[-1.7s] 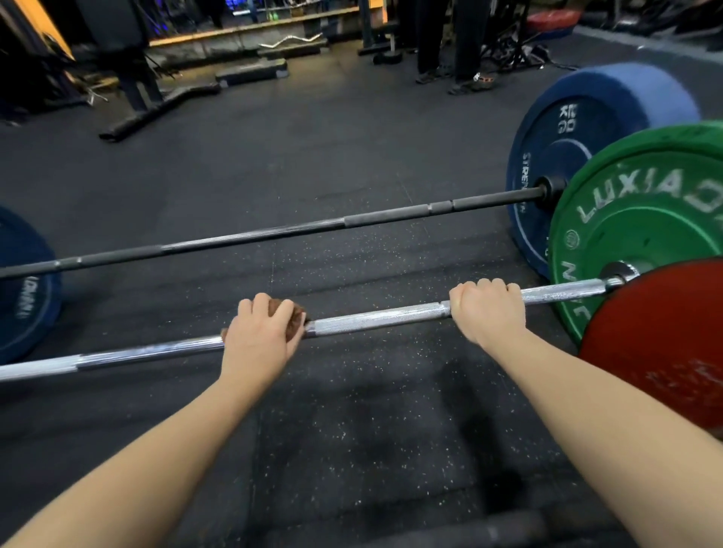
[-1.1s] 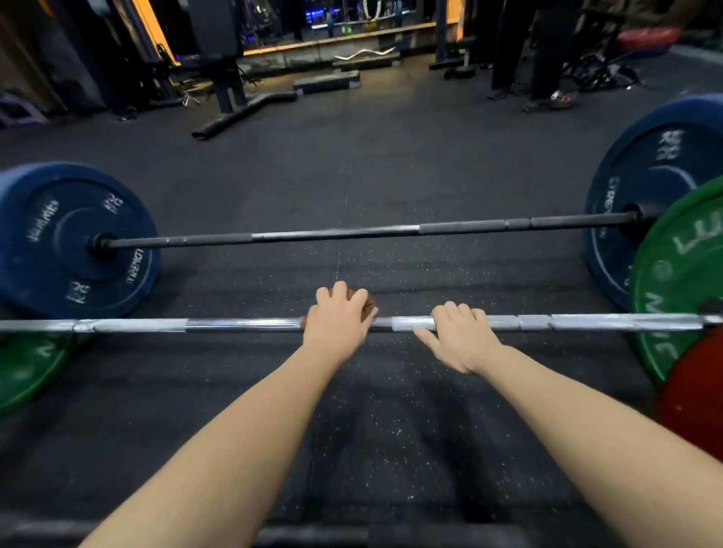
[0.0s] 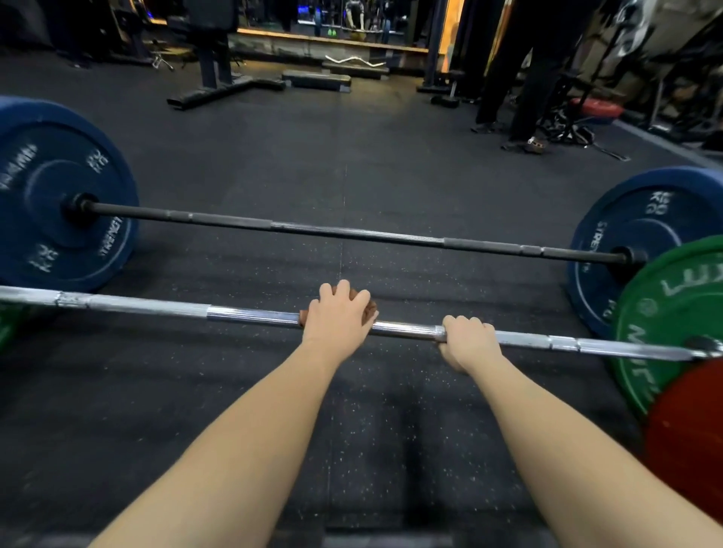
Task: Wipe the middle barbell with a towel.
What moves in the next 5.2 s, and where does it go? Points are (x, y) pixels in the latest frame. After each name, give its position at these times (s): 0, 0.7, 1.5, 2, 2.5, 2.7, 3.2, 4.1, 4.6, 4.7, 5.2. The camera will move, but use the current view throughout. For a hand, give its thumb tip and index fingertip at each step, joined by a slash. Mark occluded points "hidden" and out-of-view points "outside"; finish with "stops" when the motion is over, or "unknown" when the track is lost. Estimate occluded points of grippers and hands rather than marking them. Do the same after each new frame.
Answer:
brown towel: (343, 308) (374, 314) (353, 312) (335, 310) (357, 318) (364, 316) (287, 305) (313, 304) (317, 308) (314, 308) (252, 306)
left hand: (372, 311)/(358, 300) (405, 323)/(388, 319) (382, 312)/(361, 311) (363, 314)/(344, 310) (388, 318)/(366, 318) (393, 318)/(373, 314) (310, 300)/(292, 299) (344, 297)/(325, 293) (346, 306)/(325, 296) (342, 303)/(321, 296) (283, 296)/(263, 290)
right hand: (439, 338)/(449, 330) (435, 338)/(440, 337) (437, 339)/(444, 339) (435, 340)/(443, 337) (433, 336)/(443, 336) (435, 338)/(444, 336) (431, 338)/(443, 337) (443, 340)/(441, 335) (419, 339)/(430, 327) (395, 342)/(409, 321) (315, 331)/(338, 310)

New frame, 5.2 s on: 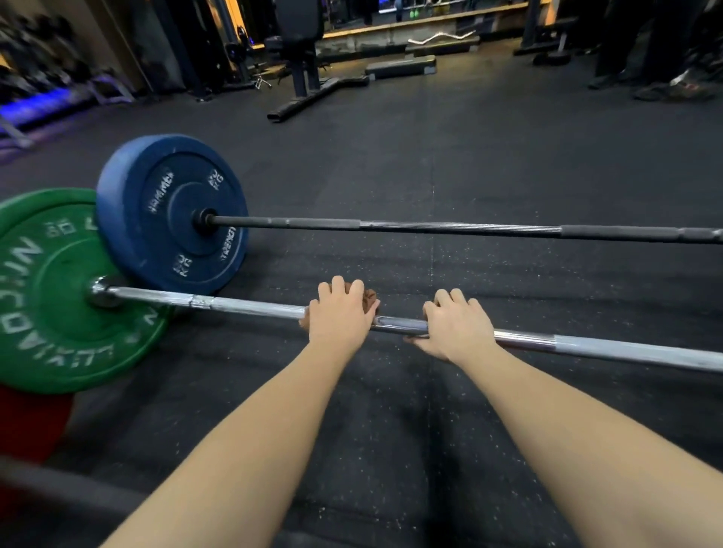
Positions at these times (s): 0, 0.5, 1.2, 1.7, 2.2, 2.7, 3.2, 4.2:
brown towel: (345, 308) (382, 308) (324, 301) (370, 305) (324, 304) (356, 305) (290, 298) (286, 300)
left hand: (375, 299)/(355, 292) (411, 311)/(397, 294) (351, 299)/(335, 284) (395, 312)/(380, 294) (352, 304)/(336, 290) (381, 311)/(362, 297) (313, 298)/(295, 292) (311, 294)/(298, 282)
right hand: (409, 336)/(433, 313) (420, 329)/(440, 330) (423, 332)/(442, 332) (421, 332)/(440, 329) (425, 330)/(440, 331) (426, 331)/(441, 328) (425, 332)/(442, 327) (403, 333)/(432, 333)

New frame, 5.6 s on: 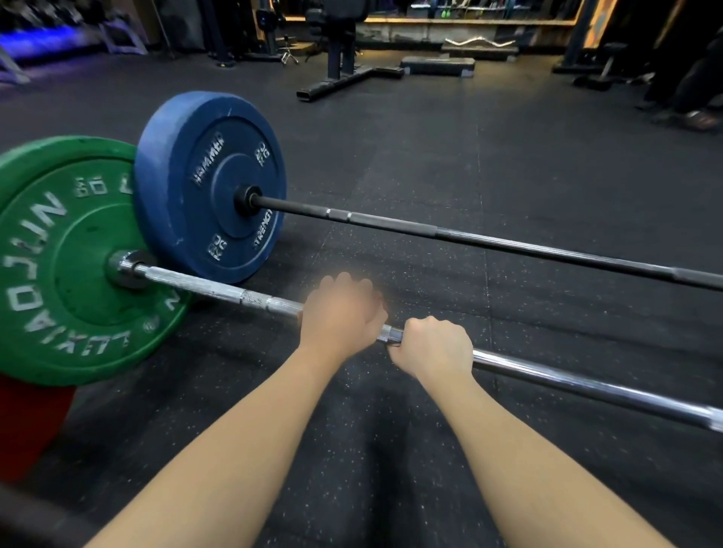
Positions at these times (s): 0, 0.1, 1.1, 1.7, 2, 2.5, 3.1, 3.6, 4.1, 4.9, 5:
brown towel: (348, 305) (352, 307) (353, 308) (297, 293) (281, 285) (226, 270) (192, 263) (239, 280) (157, 262) (209, 266) (187, 261)
left hand: (377, 304)/(357, 299) (381, 306)/(362, 301) (382, 303)/(360, 301) (321, 290)/(305, 287) (302, 279)/(286, 278) (250, 262)/(233, 264) (206, 251)/(194, 255) (257, 272)/(243, 276) (169, 249)/(155, 252) (220, 252)/(211, 258) (196, 246)/(185, 251)
right hand: (395, 339)/(417, 346) (397, 337)/(417, 345) (395, 339)/(417, 343) (356, 348)/(386, 320) (330, 330)/(350, 319) (332, 323)/(353, 321) (345, 357)/(354, 331) (340, 332)/(357, 326) (348, 352)/(353, 330) stops

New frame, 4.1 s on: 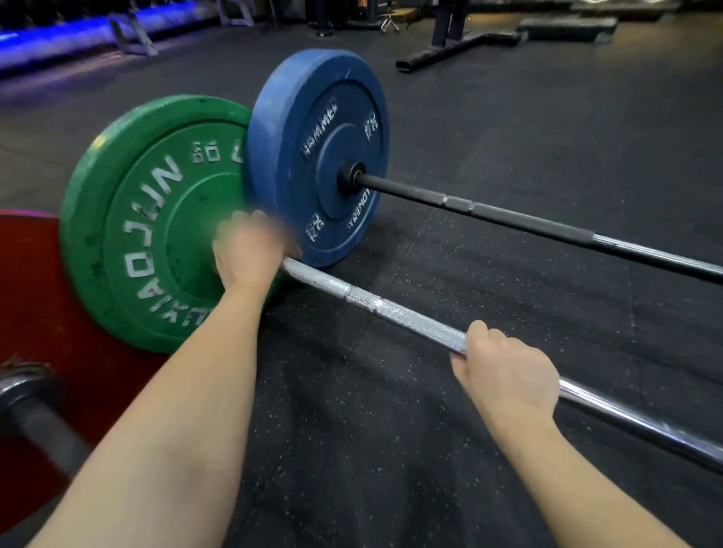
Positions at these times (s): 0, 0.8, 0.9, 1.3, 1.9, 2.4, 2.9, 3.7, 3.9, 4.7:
brown towel: (260, 241) (312, 252) (289, 243) (300, 254) (282, 247) (318, 260) (406, 297) hidden hidden outside
left hand: (273, 229)/(258, 230) (326, 238)/(314, 243) (301, 228)/(289, 232) (320, 242)/(308, 252) (295, 239)/(282, 243) (336, 248)/(325, 255) (379, 270)/(390, 287) unknown
right hand: (463, 380)/(483, 361) (466, 384)/(488, 364) (463, 385)/(486, 363) (462, 384)/(482, 363) (465, 379)/(486, 360) (461, 380)/(486, 364) (503, 388)/(500, 340) unknown

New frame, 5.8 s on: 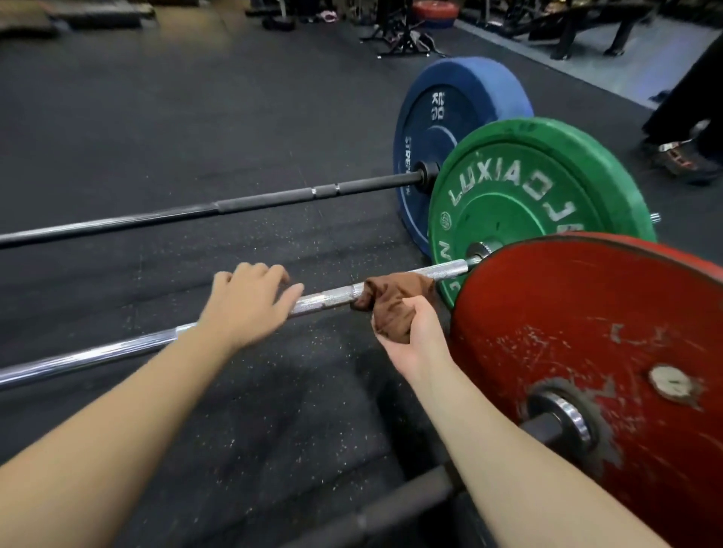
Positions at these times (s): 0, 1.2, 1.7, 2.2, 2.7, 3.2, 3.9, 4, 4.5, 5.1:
brown towel: (393, 303) (414, 294) (387, 298) (416, 290) (432, 290) (398, 298) (341, 314) (349, 312) (313, 322) (323, 325)
left hand: (298, 285)/(288, 287) (280, 299)/(279, 308) (278, 299)/(277, 309) (278, 299)/(278, 308) (278, 299)/(279, 308) (278, 299)/(277, 309) (276, 297)/(274, 306) (276, 297)/(274, 307) (277, 298)/(269, 306) (278, 299)/(267, 310)
right hand: (391, 301)/(383, 290) (420, 295)/(417, 283) (426, 252)/(393, 282) (438, 251)/(416, 272) (448, 258)/(433, 272) (411, 269)/(393, 283) (355, 282)/(335, 299) (366, 275)/(344, 293) (314, 305)/(301, 310) (317, 336)/(319, 309)

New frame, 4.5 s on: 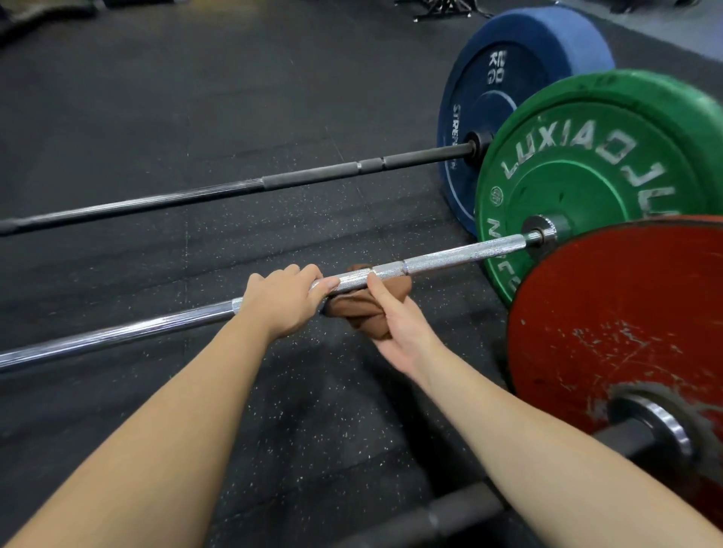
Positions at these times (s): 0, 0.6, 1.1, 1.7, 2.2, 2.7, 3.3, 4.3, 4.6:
brown towel: (366, 299) (374, 303) (370, 301) (366, 300) (345, 313) (245, 331) (263, 327) (220, 336) (81, 371)
left hand: (330, 275)/(319, 282) (331, 276)/(317, 287) (330, 275)/(316, 286) (257, 300)/(271, 283) (243, 305)/(265, 280) (154, 327)/(172, 294) (149, 324)/(173, 297) (94, 332)/(100, 301) (28, 364)/(35, 322)
right hand: (368, 282)/(353, 287) (368, 313)/(369, 287) (358, 309)/(353, 287) (351, 306)/(346, 291) (335, 310)/(337, 299) (237, 339)/(243, 314) (244, 344)/(255, 312) (206, 354)/(204, 327) (61, 394)/(60, 353)

